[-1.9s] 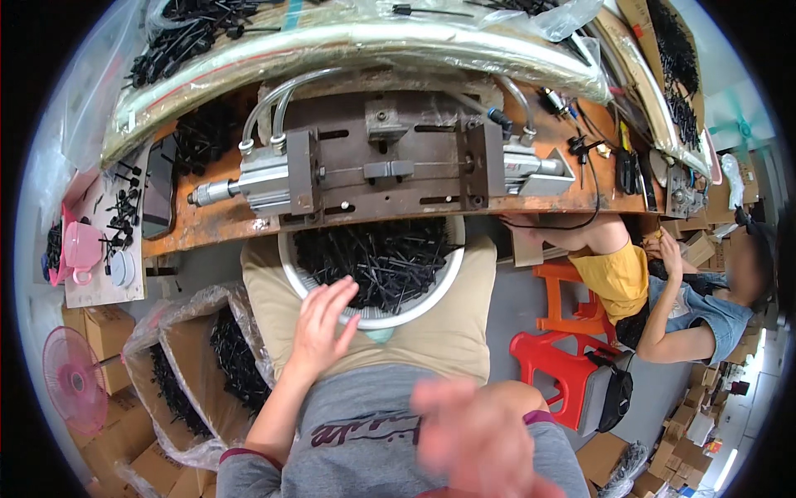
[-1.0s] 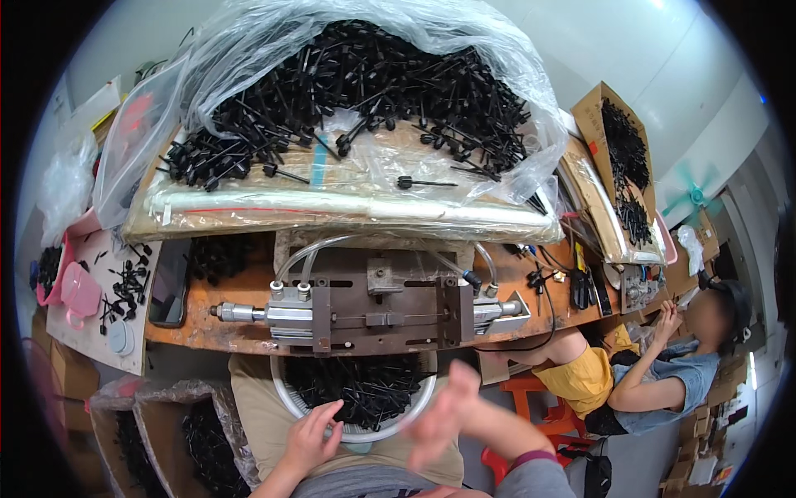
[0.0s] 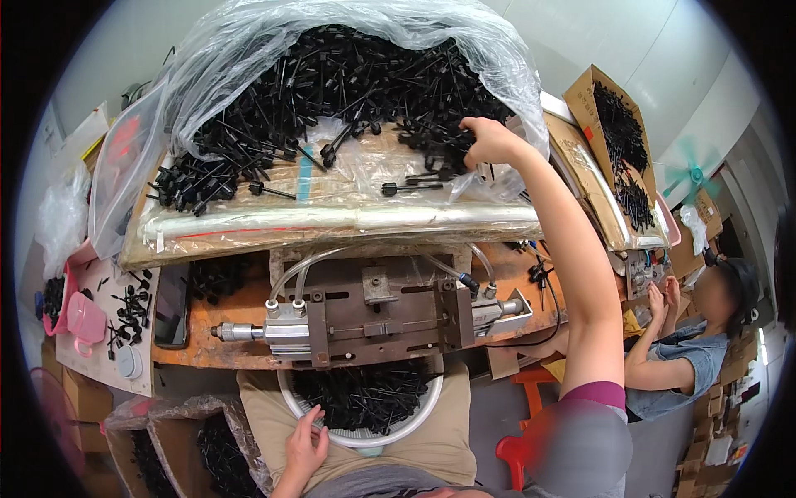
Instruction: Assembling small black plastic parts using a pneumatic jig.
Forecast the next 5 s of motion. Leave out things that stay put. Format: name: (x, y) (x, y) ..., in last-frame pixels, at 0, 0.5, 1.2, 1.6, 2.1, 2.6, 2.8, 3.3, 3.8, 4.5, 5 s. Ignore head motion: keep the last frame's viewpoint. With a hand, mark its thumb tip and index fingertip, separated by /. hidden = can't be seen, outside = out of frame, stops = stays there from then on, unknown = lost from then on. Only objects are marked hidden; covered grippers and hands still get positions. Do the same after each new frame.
black plastic stem part: hidden hidden (385, 153) (440, 109) (395, 366) (408, 390) (388, 361) (385, 326) stops
black plastic stem part: hidden hidden (391, 153) (446, 105) (410, 372) (426, 399) (449, 378) (467, 375) (462, 374) (495, 369) (469, 383)
left hand: (325, 430)/(317, 406) (323, 430)/(312, 406) (322, 429)/(311, 405) (329, 435)/(320, 411) (386, 403)/(395, 376) (392, 411)/(399, 394) (392, 399)/(391, 378) (393, 375)/(387, 360) (393, 376)/(389, 358) (391, 383)/(389, 366) (393, 375)/(389, 359)
right hand: (469, 167)/(459, 130) (425, 157)/(415, 126) (384, 176)/(376, 145) (406, 119)/(421, 117) (379, 409)/(386, 395) (400, 419)/(388, 410) (428, 388)/(414, 379) (462, 384)/(454, 368) (455, 378)/(448, 357) (477, 373)/(485, 342) (451, 407)/(466, 373)

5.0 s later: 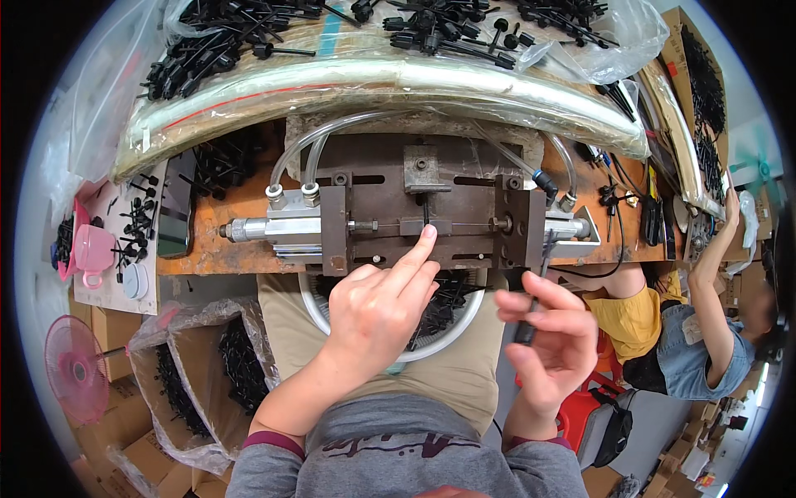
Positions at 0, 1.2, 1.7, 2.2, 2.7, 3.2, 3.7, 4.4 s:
black plastic stem part: (529, 324) (429, 224) hidden hidden hidden hidden hidden hidden
bunch of black plastic stem parts: hidden hidden hidden hidden hidden hidden (435, 20) outside
left hand: (430, 289)/(428, 269) (332, 324)/(320, 301) (317, 304)/(295, 275) (299, 252)/(297, 235) (298, 285)/(291, 261) (300, 290)/(288, 264) (306, 315)/(292, 288) (351, 353)/(344, 330)
right hand: (499, 350)/(528, 310) (431, 288)/(434, 272) (432, 345)/(433, 325) (387, 364)/(385, 359) (425, 357)/(422, 351) (439, 333)/(441, 328) (465, 31)/outside (447, 0)/outside

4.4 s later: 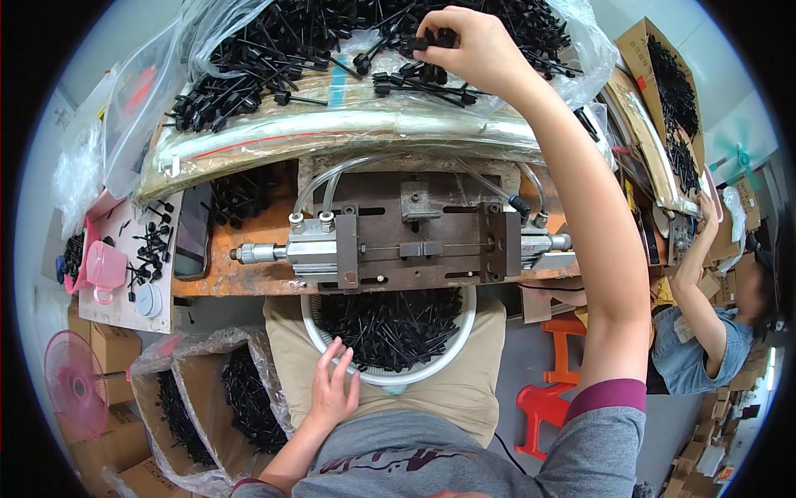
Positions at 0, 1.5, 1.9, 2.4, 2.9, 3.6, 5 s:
bunch of black plastic stem parts: (432, 41) hidden hidden hidden hidden hidden (500, 36)
left hand: (355, 374)/(349, 350) (364, 369)/(364, 344) (362, 370)/(363, 344) (363, 369)/(363, 341) (365, 368)/(367, 341) (362, 369)/(369, 346) (374, 374)/(379, 353)
right hand: (430, 54)/(431, 39) (419, 94)/(428, 63) (407, 99)/(422, 68) (404, 75)/(414, 43) (410, 76)/(415, 56) (404, 75)/(402, 64) (473, 40)/(473, 35)

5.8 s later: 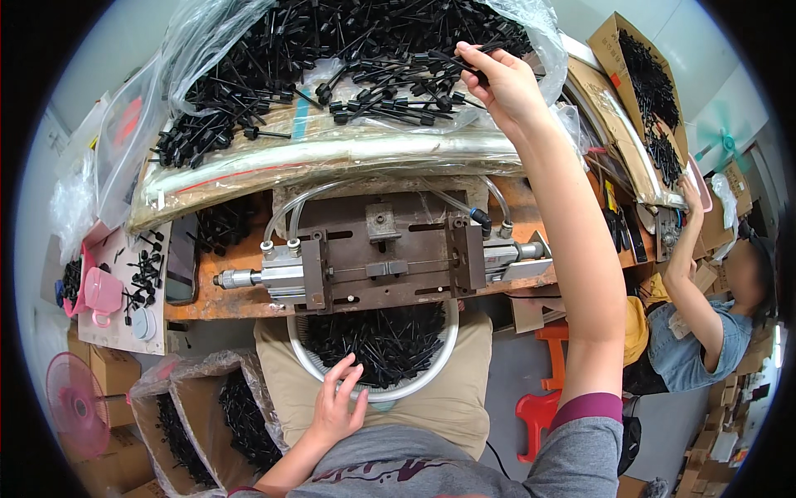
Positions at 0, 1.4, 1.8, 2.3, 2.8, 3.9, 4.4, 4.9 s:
bunch of black plastic stem parts: (466, 65) (416, 197) (394, 80) hidden hidden hidden hidden hidden
black plastic stem part: hidden hidden hidden (342, 181) (398, 304) (379, 261) hidden hidden
black plastic stem part: hidden hidden hidden (325, 189) (392, 305) (315, 316) (335, 333) (333, 337)
left hand: (365, 391)/(361, 368) (393, 259)/(379, 198) (364, 89)/(367, 71) (320, 229)/(314, 176) (388, 334)/(386, 303) (355, 352)/(342, 329) (338, 346)/(336, 327) (344, 350)/(343, 335)
right hand: (458, 48)/(461, 56) (414, 179)/(410, 178) (424, 68)/(426, 71) (435, 133)/(441, 104) (395, 347)/(401, 327) (394, 326)/(395, 313) (369, 394)/(364, 369) (386, 369)/(389, 355)

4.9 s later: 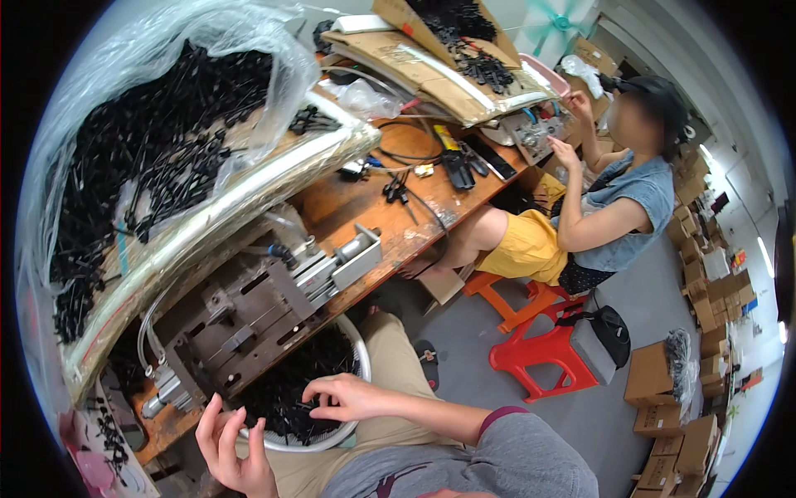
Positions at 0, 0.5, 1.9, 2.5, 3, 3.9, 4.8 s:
black plastic stem part: (236, 417) (236, 410) (240, 413) (239, 345) (246, 332) hidden hidden
bunch of black plastic stem parts: hidden hidden hidden hidden hidden (197, 176) (203, 104)
left hand: (254, 422)/(238, 412) (242, 422)/(232, 409) (249, 422)/(238, 409) (269, 387)/(257, 373) (278, 379)/(266, 365) (337, 435)/(329, 421) (353, 451)/(327, 419)
right hand: (315, 415)/(311, 401) (305, 436)/(300, 426) (306, 449)/(303, 443) (315, 446)/(309, 439) (314, 454)/(303, 443) (211, 180)/(190, 165) (185, 114)/(182, 112)

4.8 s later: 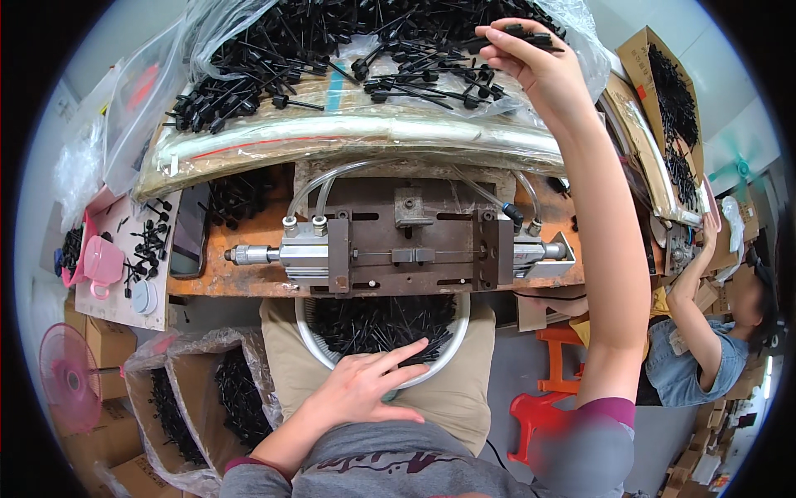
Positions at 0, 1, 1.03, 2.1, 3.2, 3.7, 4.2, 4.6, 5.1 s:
bunch of black plastic stem parts: (522, 39) (513, 279) (511, 282) (492, 333) (504, 330) (496, 344) (484, 343) (493, 332) (521, 321)
black plastic stem part: hidden (378, 323) (376, 316) (411, 253) hidden hidden hidden hidden hidden
black plastic stem part: hidden hidden hidden hidden (408, 285) (413, 253) (415, 258) hidden hidden
black plastic stem part: hidden hidden hidden hidden hidden hidden (454, 335) (421, 310) (412, 264)
left hand: (422, 414)/(420, 373) (387, 331)/(384, 305) (389, 327)/(386, 302) (413, 312)/(414, 291) (409, 324)/(413, 299) (411, 315)/(413, 295) (439, 361)/(436, 330) (425, 349)/(424, 328) (410, 310)/(413, 290)
right hand: (503, 32)/(493, 26) (519, 275)/(512, 266) (516, 280)/(512, 271) (472, 340)/(474, 323) (482, 316)/(487, 313) (457, 351)/(473, 337) (452, 344)/(470, 332) (459, 330)/(470, 320) (510, 323)/(518, 311)

